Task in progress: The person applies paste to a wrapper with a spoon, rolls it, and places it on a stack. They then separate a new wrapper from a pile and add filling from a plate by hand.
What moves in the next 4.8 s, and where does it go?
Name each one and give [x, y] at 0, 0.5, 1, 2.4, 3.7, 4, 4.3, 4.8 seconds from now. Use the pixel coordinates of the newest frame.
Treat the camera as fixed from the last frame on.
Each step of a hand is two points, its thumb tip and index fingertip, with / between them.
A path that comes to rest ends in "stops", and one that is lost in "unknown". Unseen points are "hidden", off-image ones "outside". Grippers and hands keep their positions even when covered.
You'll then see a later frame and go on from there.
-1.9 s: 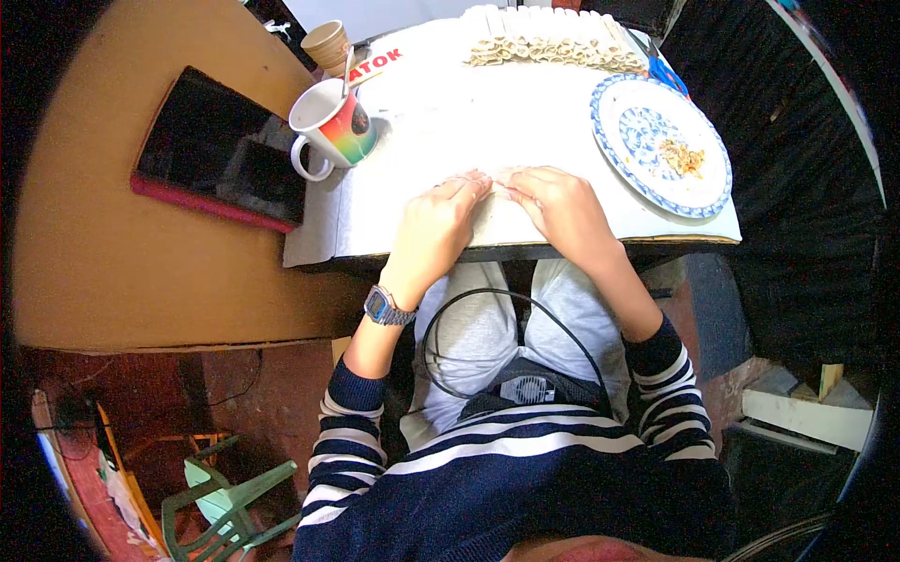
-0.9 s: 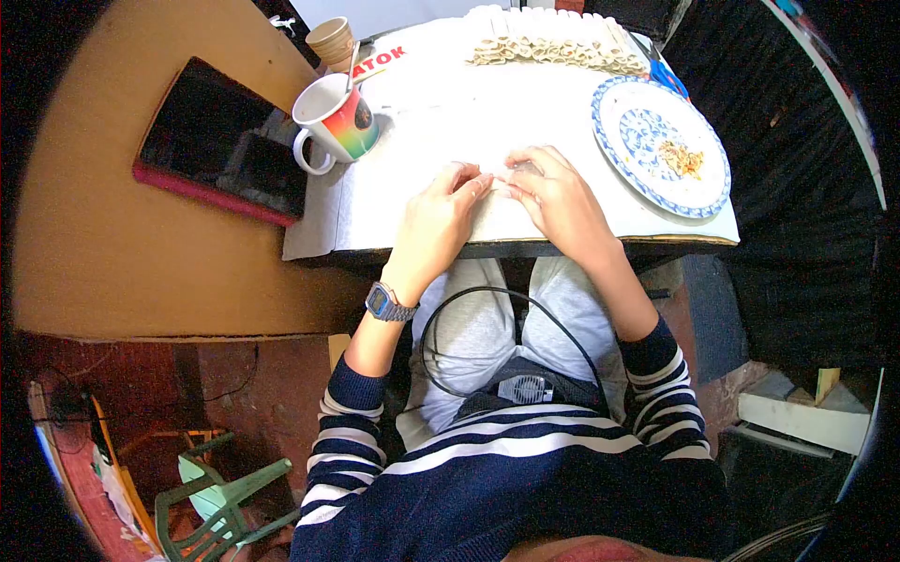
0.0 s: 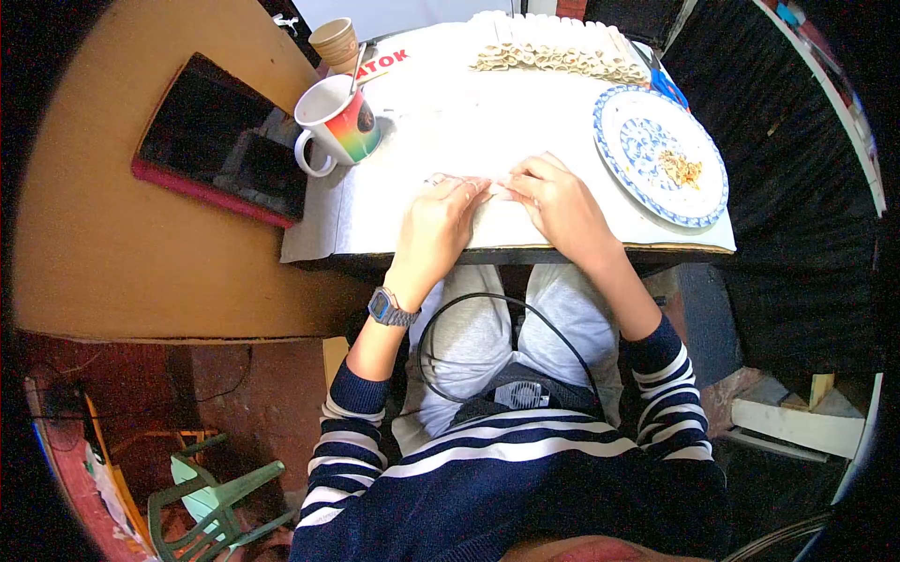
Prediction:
rolled spring roll: [496, 191] [497, 193] [501, 181] [504, 190] [564, 38] [534, 20] [524, 33] [516, 35]
left hand: [480, 198]/[486, 184] [479, 198]/[485, 185] [479, 186]/[487, 167] [502, 179]/[530, 178] [531, 116]/[520, 103] [496, 70]/[489, 47] [484, 84]/[480, 57] [482, 85]/[478, 57]
right hand: [519, 195]/[512, 190] [515, 193]/[512, 190] [512, 173]/[506, 166] [518, 146]/[501, 131] [562, 13]/[548, 19] outside/[528, 1] [508, 14]/[522, 11] [511, 17]/[519, 15]

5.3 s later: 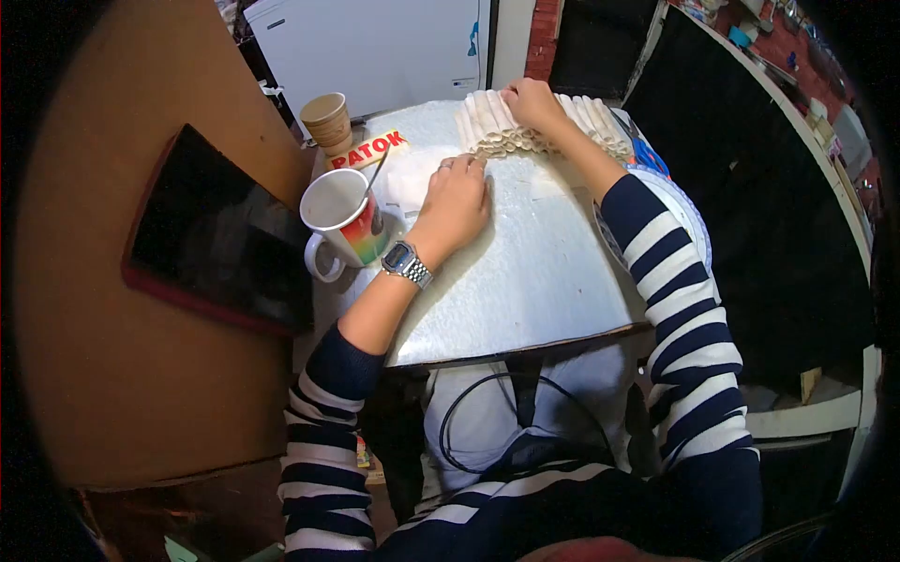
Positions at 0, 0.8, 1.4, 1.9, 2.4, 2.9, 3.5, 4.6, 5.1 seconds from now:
square white spring roll wrapper: [418, 177] [418, 177] [433, 171] [436, 177] [438, 166] [519, 185] [596, 133] [518, 297] [518, 297]
left hand: [483, 186]/[481, 161] [453, 180]/[447, 163] [465, 194]/[463, 183] [456, 157]/[442, 151] [458, 143]/[448, 147] [467, 142]/[463, 134] [436, 175]/[428, 151] [413, 167]/[399, 130] [478, 179]/[475, 153]
right hand: [502, 94]/[504, 89] [537, 178]/[513, 161] [512, 204]/[503, 191] [517, 183]/[511, 164] [516, 174]/[518, 146] [539, 173]/[542, 120] [605, 120]/[618, 92] [570, 182]/[555, 161] [583, 172]/[572, 155]

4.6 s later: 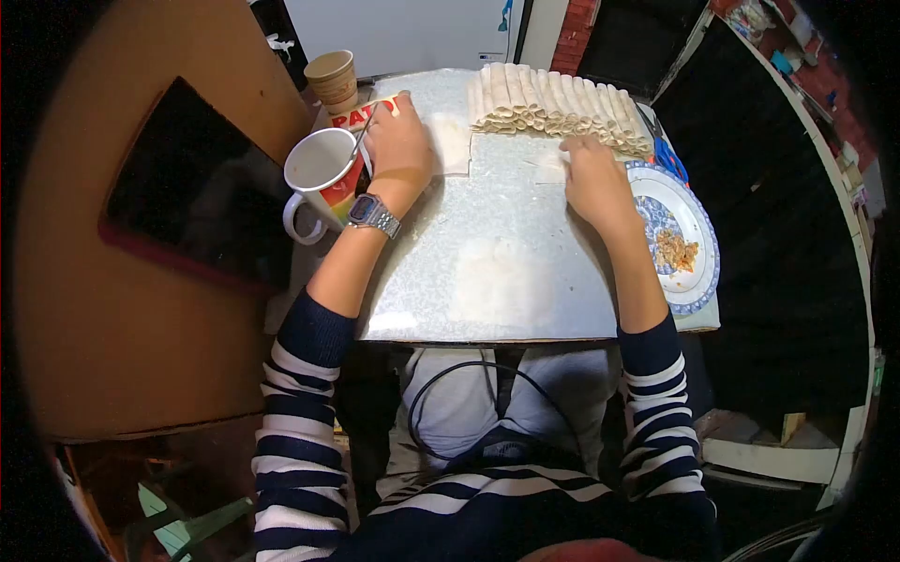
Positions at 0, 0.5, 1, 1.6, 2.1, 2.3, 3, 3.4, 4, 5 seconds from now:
square white spring roll wrapper: [503, 278] [503, 278] [503, 278] [533, 251] [517, 263] [510, 258] stops
narrow white wrapper piece: [555, 164] [572, 164] [573, 167] [569, 165] [557, 161] [558, 155] [540, 133] [528, 141] [530, 154] [549, 147]
left hand: [415, 133]/[404, 93] [480, 154]/[479, 126] [512, 264]/[504, 221] [519, 219]/[521, 205] [510, 323]/[514, 303] [512, 298]/[515, 266] [527, 121]/[516, 112] [515, 120]/[524, 129] [525, 140]/[529, 141] [507, 135]/[514, 135]
right hand: [581, 171]/[568, 146] [597, 163]/[588, 144] [597, 174]/[580, 144] [594, 174]/[584, 143] [594, 152]/[589, 138] [588, 142]/[588, 131] [588, 133]/[591, 124] [588, 124]/[577, 113] [569, 163]/[563, 154] [606, 136]/[605, 120]

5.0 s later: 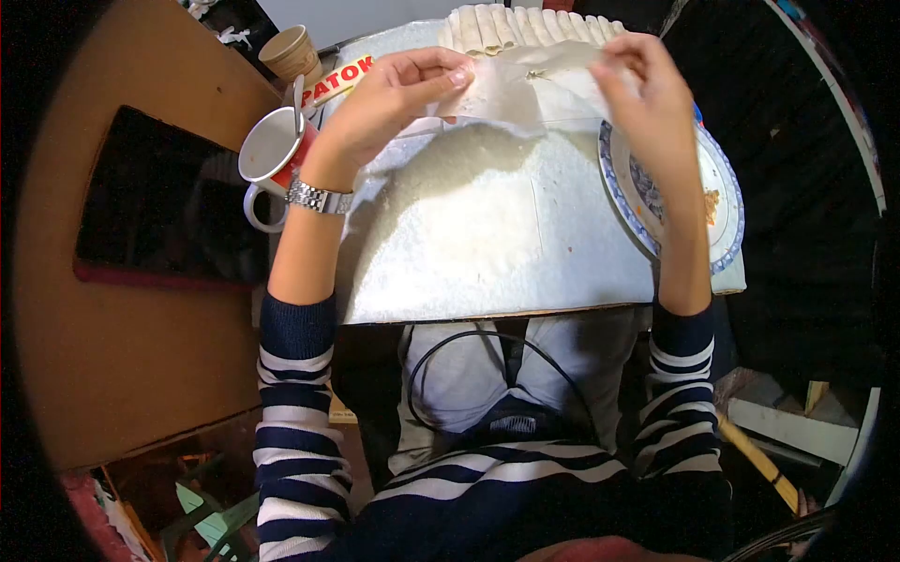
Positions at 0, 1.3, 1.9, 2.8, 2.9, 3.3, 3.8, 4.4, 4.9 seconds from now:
narrow white wrapper piece: [532, 87] [476, 256] [479, 252] [483, 253] [481, 253] [488, 266] [522, 271] [522, 257] [522, 257]
portion of vegetable filling: [710, 205] [710, 205] [710, 205] [710, 205] [710, 205] [710, 205] [710, 205] [701, 201] [694, 198]
left hand: [465, 78]/[479, 77] [433, 265]/[420, 237] [422, 266]/[414, 245] unknown
right hand: [595, 66]/[591, 48] [527, 251]/[537, 238] [556, 242]/[553, 224] [555, 242]/[552, 230] [554, 241]/[551, 231] [557, 249]/[540, 239] [544, 268]/[536, 234] [682, 227]/[672, 196] [698, 213]/[700, 182]

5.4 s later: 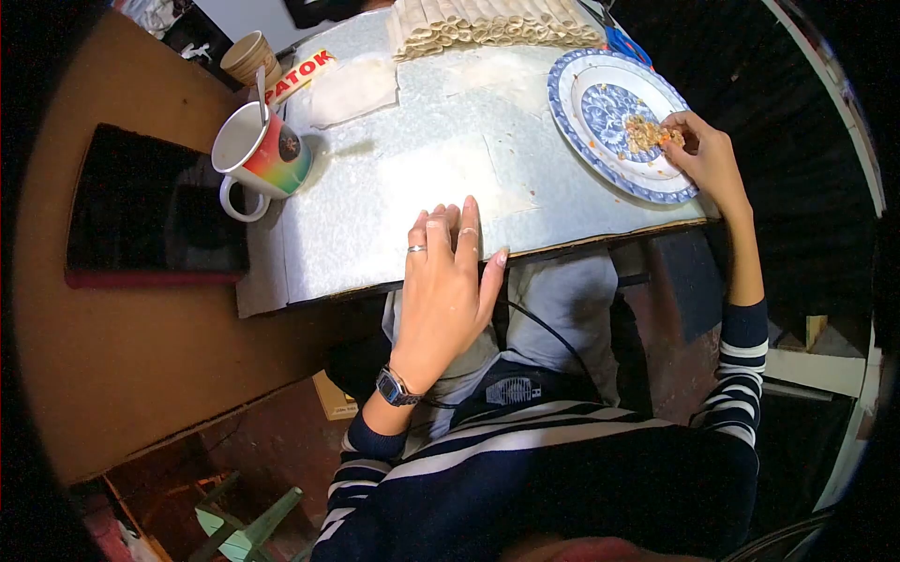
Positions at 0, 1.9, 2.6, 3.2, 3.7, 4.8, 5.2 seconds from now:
portion of vegetable filling: [655, 135] [638, 124] [640, 116] [622, 120] [642, 111] [428, 191] [424, 217]
right hand: [665, 142]/[668, 124] [646, 115]/[637, 93] [637, 108]/[636, 97] [620, 124]/[617, 105] [646, 104]/[635, 82] [428, 207]/[414, 184] [436, 223]/[423, 208]

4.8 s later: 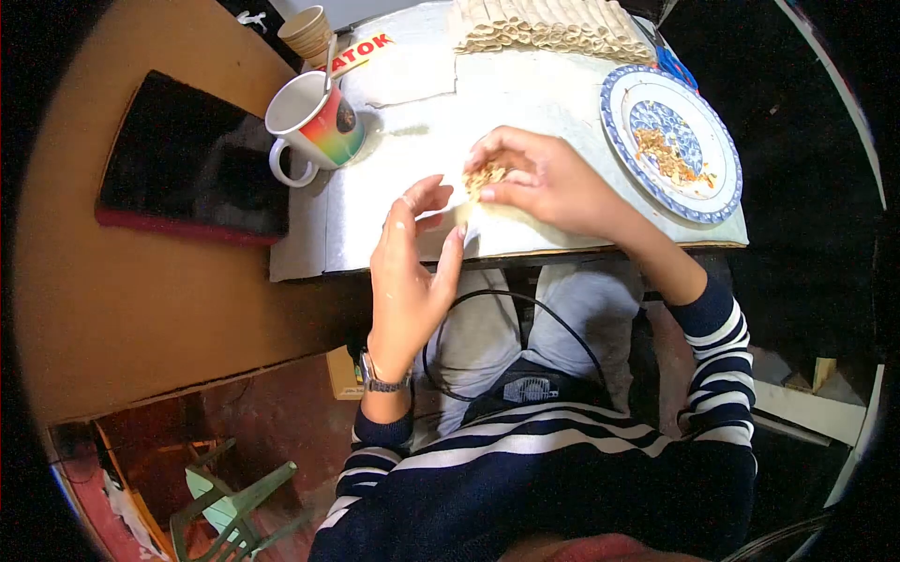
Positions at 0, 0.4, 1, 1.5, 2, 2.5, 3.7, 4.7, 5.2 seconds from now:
portion of vegetable filling: [484, 178] [477, 203] stops
left hand: [458, 231]/[438, 177] [473, 222]/[452, 157] [462, 217]/[460, 174] [462, 211]/[458, 171] [468, 216]/[456, 158] [468, 212]/[458, 161] [462, 206]/[464, 163] [440, 204]/[436, 165] [437, 205]/[432, 163]
right hand: [481, 193]/[469, 170] [485, 210]/[475, 194] [505, 203]/[496, 189] [506, 202]/[496, 186] [499, 195]/[480, 178] [492, 211]/[478, 190] [506, 195]/[493, 175] [708, 163]/[701, 142] [681, 176]/[686, 161]

